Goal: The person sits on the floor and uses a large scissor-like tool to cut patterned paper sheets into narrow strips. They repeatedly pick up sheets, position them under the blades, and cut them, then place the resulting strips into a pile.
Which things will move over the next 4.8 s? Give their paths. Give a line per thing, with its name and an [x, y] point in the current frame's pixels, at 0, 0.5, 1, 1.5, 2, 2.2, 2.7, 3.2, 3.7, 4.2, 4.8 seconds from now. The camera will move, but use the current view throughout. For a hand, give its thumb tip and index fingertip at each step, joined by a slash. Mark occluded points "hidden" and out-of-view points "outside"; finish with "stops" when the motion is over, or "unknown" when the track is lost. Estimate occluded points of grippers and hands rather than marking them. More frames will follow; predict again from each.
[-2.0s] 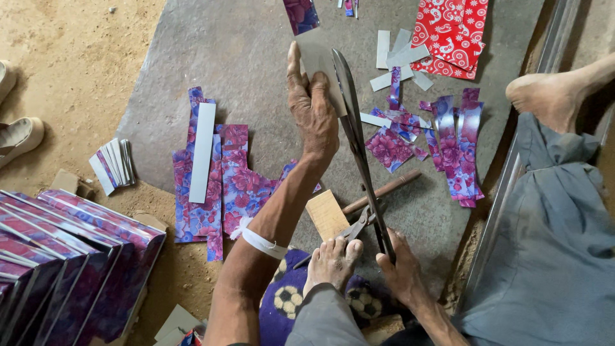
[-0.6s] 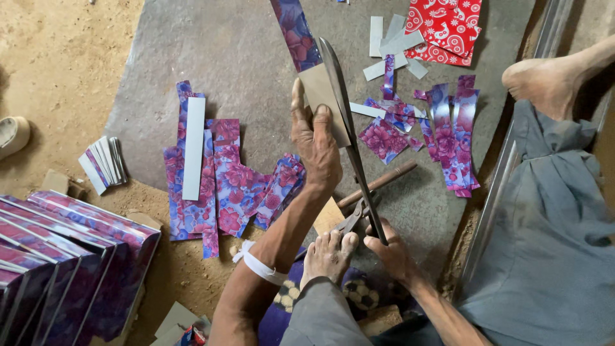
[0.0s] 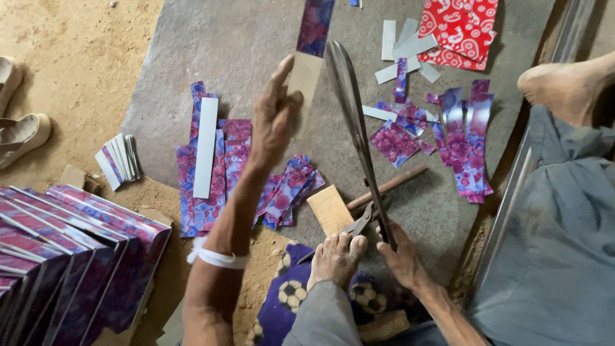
grey rectangular template: [303, 88] [312, 104] [315, 106] [287, 185] [230, 195] [253, 162] [272, 154] [218, 130] [200, 182] [185, 183] [190, 217]
short floral strip with grey back: [315, 26] [391, 69] [366, 88] [366, 88] [363, 93] [362, 95] [436, 139] stops
long floral sheet with grey back: [206, 147] [206, 147] [206, 147] [206, 147] [206, 147] [206, 147] [206, 147] [206, 147] [204, 136] [178, 143] [211, 174]
left hand: [296, 93]/[287, 52] [305, 106]/[334, 73] [296, 111]/[320, 81] [293, 194]/[277, 171] [243, 200]/[224, 198] [249, 171]/[244, 167] [267, 150]/[260, 150] [248, 179]/[242, 168] [198, 192]/[190, 181] [184, 191]/[185, 202] [199, 222]/[194, 218]
right hand: [380, 242]/[382, 226] [379, 247]/[381, 227] [368, 231]/[371, 229] [375, 150]/[387, 141] [338, 94]/[342, 90] [373, 104]/[372, 105] [450, 193]/[459, 176] [437, 209]/[445, 197] [420, 208]/[426, 195] [417, 213]/[422, 197] [385, 242]/[386, 223]

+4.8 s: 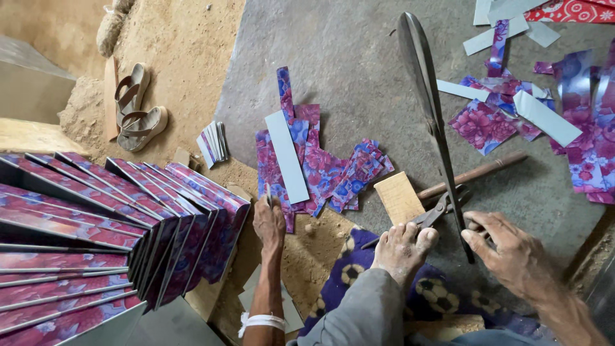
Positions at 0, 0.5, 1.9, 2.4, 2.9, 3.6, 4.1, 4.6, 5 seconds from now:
grey rectangular template: [268, 195] [298, 172] [426, 195] [419, 167] [416, 136] [419, 137] [338, 38] [358, 52] [372, 82]
long floral sheet with grey back: [286, 157] [282, 144] [453, 203] [466, 184] [446, 137] [449, 136] outside [411, 9] [422, 44]
left hand: [276, 200]/[272, 196] [297, 182]/[290, 179] [412, 186]/[411, 173] [409, 168]/[409, 168] [408, 142]/[405, 149] [397, 133]/[396, 117] [334, 42]/[358, 24] [355, 50]/[373, 36] [371, 80]/[389, 68]
right hand: [468, 237]/[470, 215] [469, 235]/[476, 213] [476, 208]/[465, 184] [487, 198]/[490, 174] [428, 178]/[444, 152] [428, 188]/[431, 170] [456, 237]/[476, 211] [461, 237]/[467, 215] [457, 239]/[466, 210]

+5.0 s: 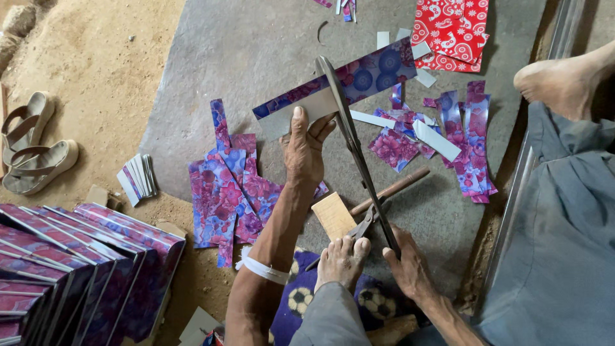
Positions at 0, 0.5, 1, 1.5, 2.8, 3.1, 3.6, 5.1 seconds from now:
grey rectangular template: [298, 115] [299, 115] [362, 203] [306, 101] [315, 79] [320, 99] [329, 116] [356, 186]
long floral sheet with grey back: [336, 85] [329, 86] [380, 197] [329, 98] [331, 67] [339, 92] hidden hidden
blue floral rectangular offcut: hidden hidden [364, 99] [364, 99] [364, 99] [364, 99] [364, 99] [403, 145]
left hand: [297, 113]/[311, 104] [299, 112]/[313, 106] [366, 212]/[374, 212] [308, 111]/[275, 75] [316, 77]/[286, 50] [322, 105]/[293, 76] [330, 118]/[304, 91] [347, 193]/[347, 174]
right hand: [383, 248]/[388, 222] [375, 231]/[378, 233] [381, 228]/[378, 230] [387, 239]/[396, 221] [375, 234]/[375, 232] [384, 246]/[385, 226] [375, 233]/[375, 228] [429, 172]/[429, 155]

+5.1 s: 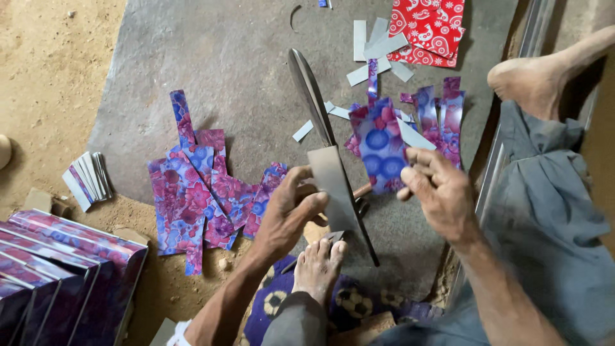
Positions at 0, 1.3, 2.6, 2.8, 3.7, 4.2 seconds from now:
grey rectangular template: [332, 188] [247, 6] [284, 74] [302, 116] [275, 110] [271, 110]
blue floral rectangular offcut: [380, 146] [272, 2] [296, 36] [323, 112] hidden hidden
left hand: [322, 196]/[321, 175] [231, 5]/outside [280, 97]/[251, 49] [296, 127]/[271, 80] [257, 103]/[285, 78] [250, 103]/[281, 82]
right hand: [406, 173]/[405, 154] [365, 237]/[367, 223] [358, 238]/[357, 228] [362, 249]/[363, 226] stops

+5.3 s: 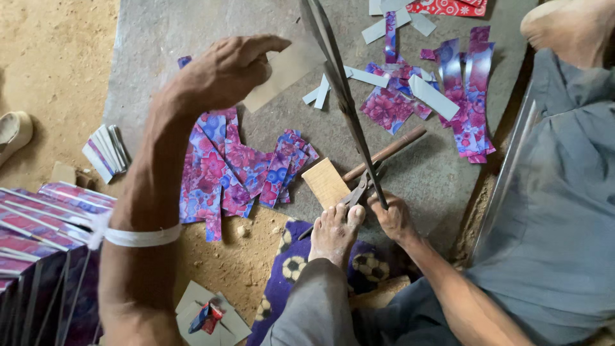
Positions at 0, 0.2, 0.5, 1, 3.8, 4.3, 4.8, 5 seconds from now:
grey rectangular template: [279, 77] [269, 125] [281, 157] [284, 176] hidden [387, 161] stops
left hand: [262, 65]/[281, 49] [258, 125]/[265, 128] [290, 167]/[273, 156] [293, 191]/[274, 177] [403, 170]/[402, 161] [347, 206]/[348, 198] [345, 212]/[348, 196] [344, 215]/[349, 196]
right hand: [373, 201]/[370, 200] [368, 200]/[370, 199] [366, 201]/[368, 198] [368, 193]/[369, 194] [489, 154]/[561, 119] [381, 174]/[392, 161] [381, 176]/[399, 166] [384, 177]/[399, 164]

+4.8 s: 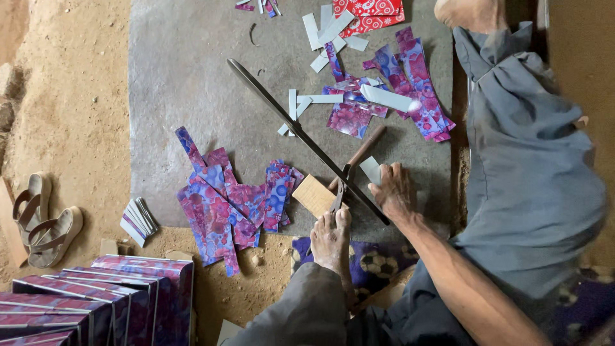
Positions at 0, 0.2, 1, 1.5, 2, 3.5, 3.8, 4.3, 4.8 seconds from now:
left hand: [342, 227]/[340, 211] [342, 230]/[340, 211] [342, 227]/[341, 209] [342, 228]/[341, 212] [344, 226]/[346, 217] [330, 209]/[328, 199] [344, 218]/[342, 208] [304, 250]/[303, 244] [303, 242]/[303, 236]
right hand: [370, 184]/[383, 171] [373, 185]/[383, 169] [500, 260]/[503, 253] [470, 98]/[475, 90] [461, 104]/[462, 97] [322, 225]/[326, 219] [384, 123]/[387, 109] [499, 173]/[526, 134] [385, 193]/[394, 172]

